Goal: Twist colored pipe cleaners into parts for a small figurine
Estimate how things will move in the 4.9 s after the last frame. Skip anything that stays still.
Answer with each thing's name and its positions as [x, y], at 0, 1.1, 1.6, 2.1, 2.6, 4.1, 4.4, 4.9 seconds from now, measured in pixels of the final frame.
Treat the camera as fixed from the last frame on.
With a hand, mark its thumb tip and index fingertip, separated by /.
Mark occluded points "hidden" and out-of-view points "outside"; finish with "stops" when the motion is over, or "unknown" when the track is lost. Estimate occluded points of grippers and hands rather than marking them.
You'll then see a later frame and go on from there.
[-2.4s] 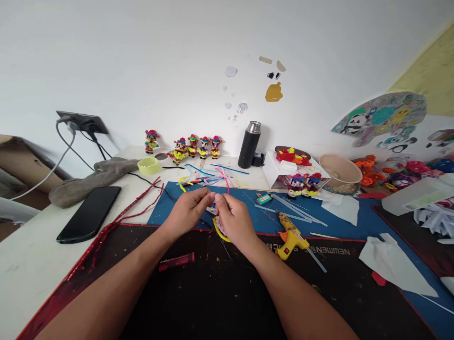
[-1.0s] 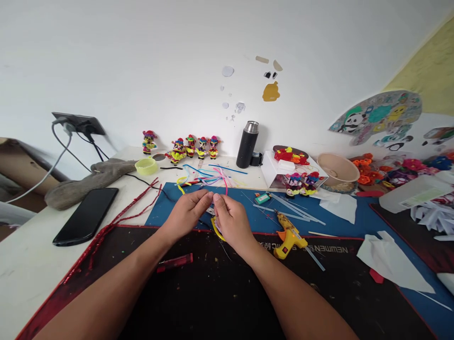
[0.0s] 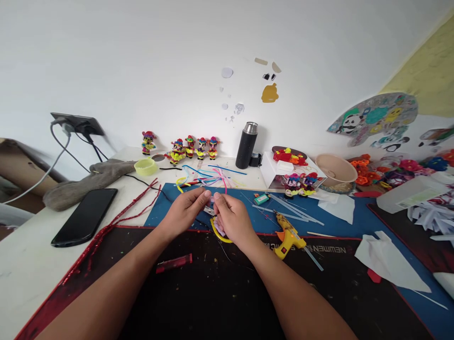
small light pink pipe cleaner piece: [212, 197] [213, 197] [214, 198] [214, 198] [214, 197] [218, 195] [218, 193] [199, 214]
left hand: [212, 192]/[204, 207] [212, 194]/[205, 208] [214, 197]/[209, 209] [215, 196]/[208, 210] [215, 196]/[207, 209] [222, 223]/[219, 221] [198, 180]/[219, 189] [203, 183]/[220, 191]

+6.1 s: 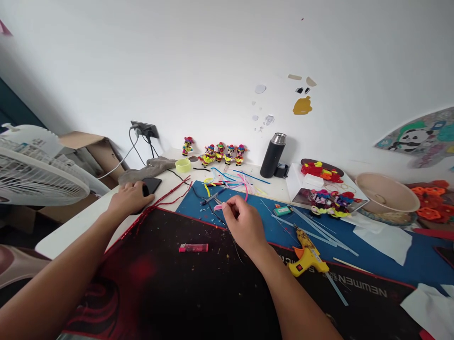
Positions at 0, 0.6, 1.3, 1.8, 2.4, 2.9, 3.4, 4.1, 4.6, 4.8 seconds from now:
small light pink pipe cleaner piece: [219, 207] [216, 210] [213, 213] [213, 213] [211, 216] [210, 217] [209, 218] stops
left hand: [154, 193]/[143, 186] [159, 188]/[148, 182] [129, 194]/[135, 201] [123, 183]/[130, 182] [118, 183]/[129, 186] [117, 183]/[129, 187] [123, 185]/[133, 195] [122, 184]/[131, 183] [121, 184]/[130, 184] [126, 184]/[131, 183]
right hand: [224, 203]/[227, 211] [221, 207]/[221, 213] [218, 210]/[220, 217] [217, 211]/[219, 217] [215, 213]/[218, 218] [215, 215]/[218, 219] [214, 215]/[216, 220] [213, 217]/[215, 221] stops

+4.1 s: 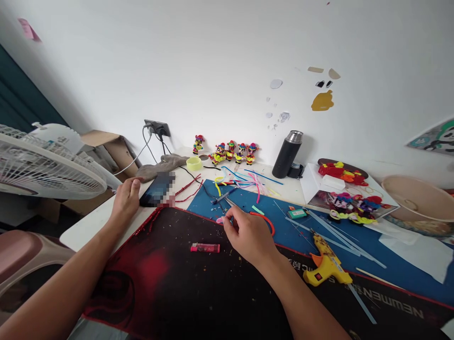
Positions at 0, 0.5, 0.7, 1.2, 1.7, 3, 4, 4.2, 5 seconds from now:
small light pink pipe cleaner piece: [220, 220] [219, 221] [220, 221] [220, 222] [219, 224] [218, 226] stops
left hand: [137, 180]/[145, 180] [136, 181]/[144, 180] [140, 181]/[145, 180] [168, 190]/[155, 181] [167, 188]/[157, 178] [169, 186]/[158, 175] [144, 186]/[148, 185] [144, 192]/[149, 196] [150, 182]/[155, 185]
right hand: [226, 217]/[227, 221] [225, 218]/[227, 223] [225, 219]/[226, 222] [224, 220]/[226, 222] [223, 222]/[225, 223] [221, 224]/[226, 227] stops

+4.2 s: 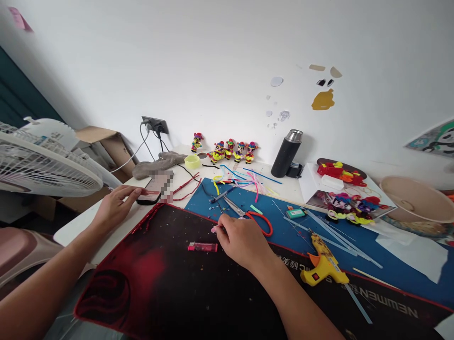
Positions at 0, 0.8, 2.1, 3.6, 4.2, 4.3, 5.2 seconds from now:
small light pink pipe cleaner piece: [214, 229] [215, 229] [248, 195] [240, 201] stops
left hand: [140, 190]/[146, 195] [147, 180]/[151, 183] [246, 194]/[249, 199] [240, 202]/[238, 208] [241, 201]/[236, 209] [241, 206]/[240, 208] [241, 207]/[240, 205]
right hand: [217, 226]/[222, 229] [218, 226]/[222, 229] [248, 193]/[249, 203] [241, 198]/[242, 210] [242, 197]/[244, 212] stops

